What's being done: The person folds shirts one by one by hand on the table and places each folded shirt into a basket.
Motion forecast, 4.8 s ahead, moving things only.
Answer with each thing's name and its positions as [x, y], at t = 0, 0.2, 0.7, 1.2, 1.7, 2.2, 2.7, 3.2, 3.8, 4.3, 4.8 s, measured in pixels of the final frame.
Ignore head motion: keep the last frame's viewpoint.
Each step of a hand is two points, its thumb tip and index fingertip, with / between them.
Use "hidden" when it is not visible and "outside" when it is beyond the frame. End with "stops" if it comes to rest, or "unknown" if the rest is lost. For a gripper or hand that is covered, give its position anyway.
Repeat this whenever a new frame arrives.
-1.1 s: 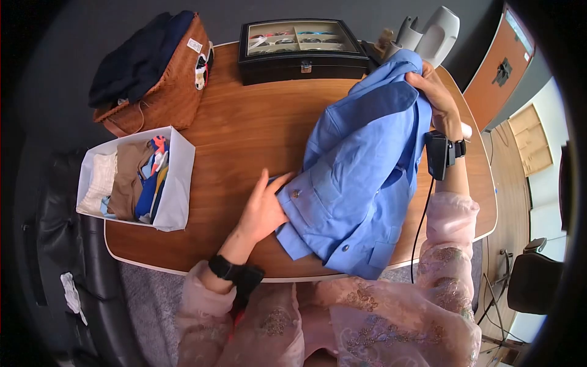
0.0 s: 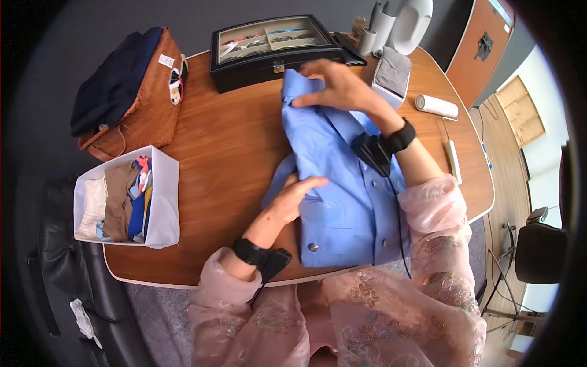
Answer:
light blue collared shirt: [341, 179] [331, 185] [330, 184] [302, 182] [300, 184] [278, 124] [310, 208] [305, 203] [306, 202] [261, 160] [102, 49]
left hand: [320, 178]/[323, 173] [285, 189]/[288, 192] [301, 186]/[283, 164] [257, 183]/[256, 176] [258, 191]/[256, 177] [209, 175]/[208, 153] [257, 245]/[259, 249] [252, 234]/[249, 225] [269, 223]/[266, 206] [219, 175]/[219, 160] [74, 83]/[72, 85]
right hand: [300, 97]/[306, 79] [362, 92]/[364, 80] [376, 169]/[377, 167] [353, 165]/[355, 157] [348, 158]/[335, 156] [371, 146]/[363, 103] [395, 178]/[407, 187] [361, 208]/[356, 162] [389, 215]/[396, 156] [364, 200]/[371, 157] unknown

